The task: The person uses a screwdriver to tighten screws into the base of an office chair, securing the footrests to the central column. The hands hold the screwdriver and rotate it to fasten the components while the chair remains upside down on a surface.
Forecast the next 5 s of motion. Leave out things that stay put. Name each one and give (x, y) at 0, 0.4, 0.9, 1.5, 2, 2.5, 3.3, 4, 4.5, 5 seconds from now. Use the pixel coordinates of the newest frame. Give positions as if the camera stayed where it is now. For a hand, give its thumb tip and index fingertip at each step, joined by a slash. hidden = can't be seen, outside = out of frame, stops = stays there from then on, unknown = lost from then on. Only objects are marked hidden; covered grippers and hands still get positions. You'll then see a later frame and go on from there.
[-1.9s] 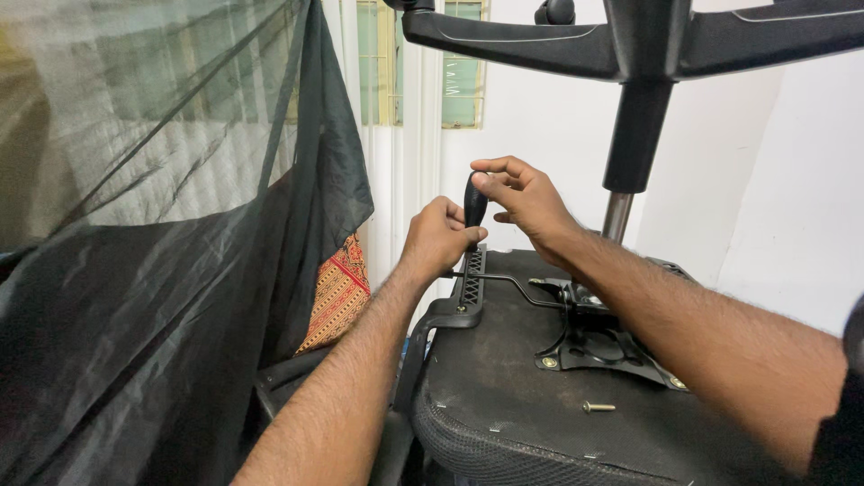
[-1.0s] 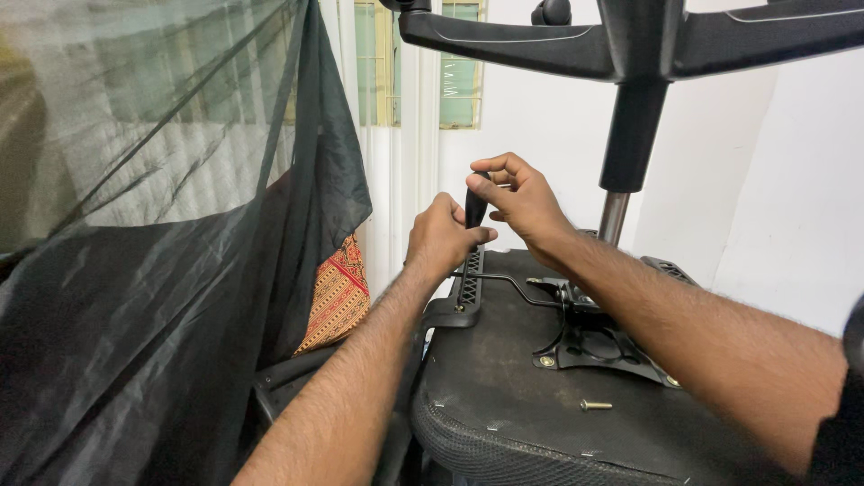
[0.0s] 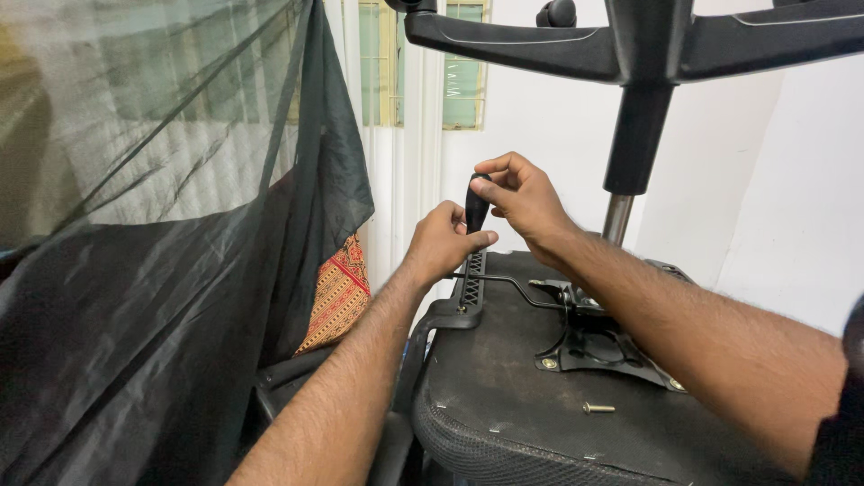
left hand: (491, 240)/(463, 231) (484, 237)/(463, 227) (485, 232)/(482, 229) (496, 227)/(473, 226) (489, 238)/(462, 232) (480, 238)/(472, 231) (483, 238)/(465, 233) (480, 233)/(468, 227) (480, 224)/(476, 223) (491, 237)/(461, 235)

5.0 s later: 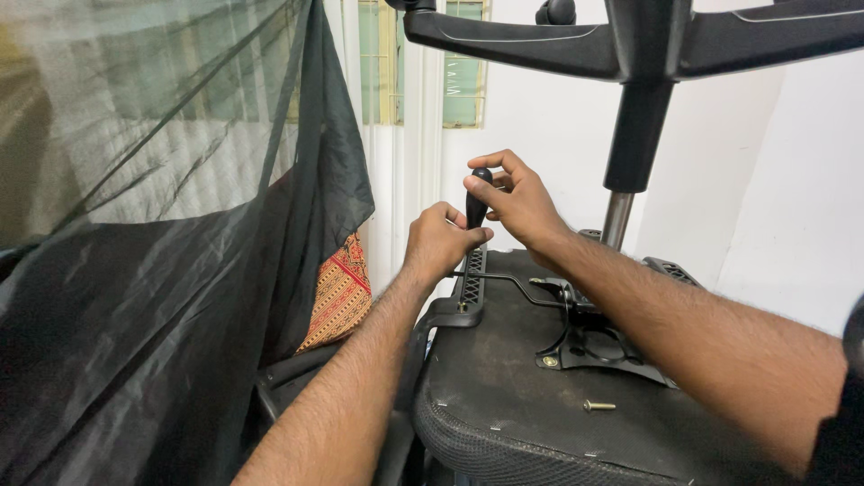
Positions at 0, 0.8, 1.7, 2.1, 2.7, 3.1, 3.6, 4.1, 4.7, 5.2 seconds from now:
left hand: (490, 236)/(460, 234) (486, 232)/(463, 233) (473, 228)/(476, 223) (484, 234)/(465, 232) (483, 236)/(464, 233) (479, 223)/(472, 204) (485, 220)/(469, 208) (494, 224)/(468, 218) (496, 221)/(466, 215) (481, 211)/(474, 204)
right hand: (470, 182)/(472, 168) (470, 191)/(468, 167) (484, 180)/(471, 165) (472, 189)/(470, 168) (473, 186)/(481, 167) (482, 184)/(476, 163) (474, 185)/(476, 165) (470, 183)/(472, 166) (470, 179)/(475, 167) (480, 167)/(473, 164)

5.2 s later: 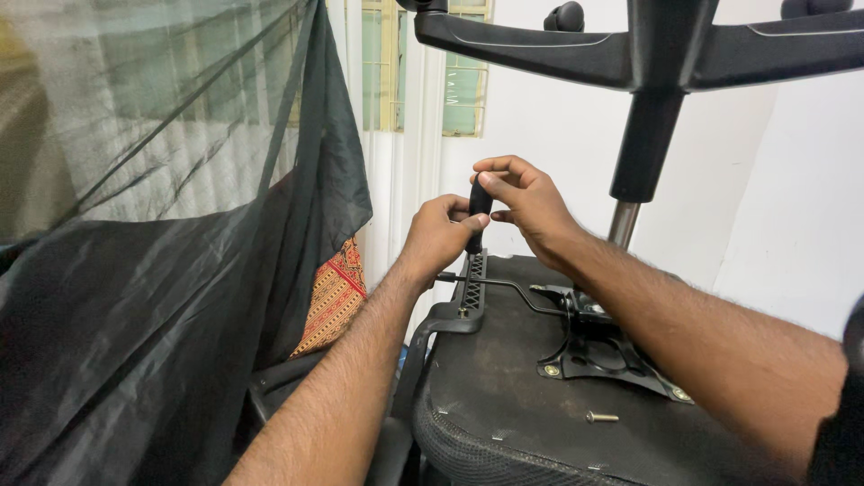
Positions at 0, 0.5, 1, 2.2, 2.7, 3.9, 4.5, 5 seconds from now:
left hand: (484, 220)/(477, 213) (484, 209)/(480, 207) (488, 216)/(474, 208) (495, 212)/(475, 203) (490, 205)/(488, 207) (495, 227)/(461, 224) (483, 222)/(469, 215) (484, 221)/(479, 218)

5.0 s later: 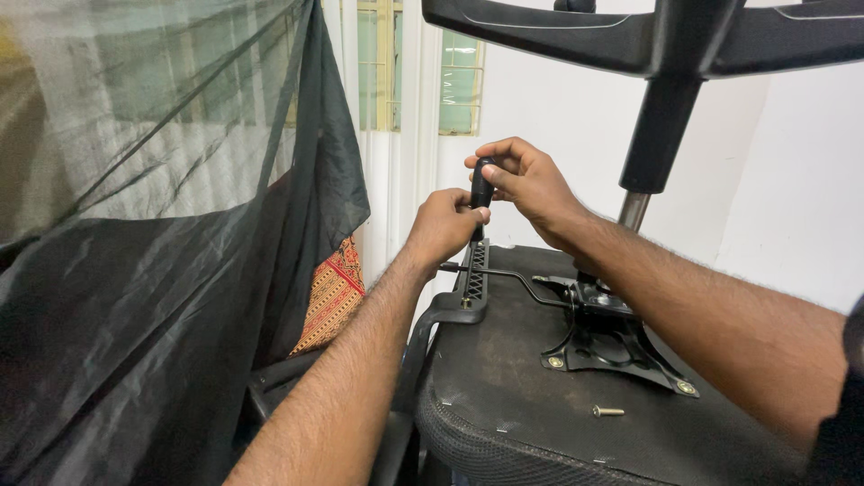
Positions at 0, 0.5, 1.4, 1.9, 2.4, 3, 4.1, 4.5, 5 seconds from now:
left hand: (486, 214)/(481, 211) (491, 203)/(478, 208) (483, 216)/(477, 210) (488, 214)/(484, 210) (492, 207)/(475, 206) (497, 220)/(474, 214) (482, 217)/(472, 205) (484, 201)/(477, 192) (502, 206)/(477, 202)

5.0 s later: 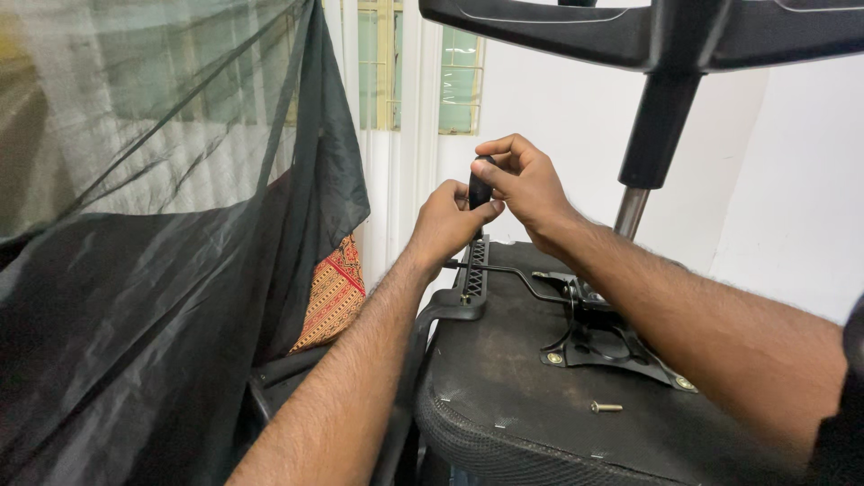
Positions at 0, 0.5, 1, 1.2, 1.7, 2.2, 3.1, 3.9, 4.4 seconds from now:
left hand: (502, 205)/(477, 201) (498, 214)/(465, 210) (486, 206)/(474, 203) (497, 214)/(466, 210) (485, 209)/(469, 203) (484, 206)/(482, 198) (481, 216)/(471, 200) (493, 222)/(473, 209) (485, 217)/(474, 200)

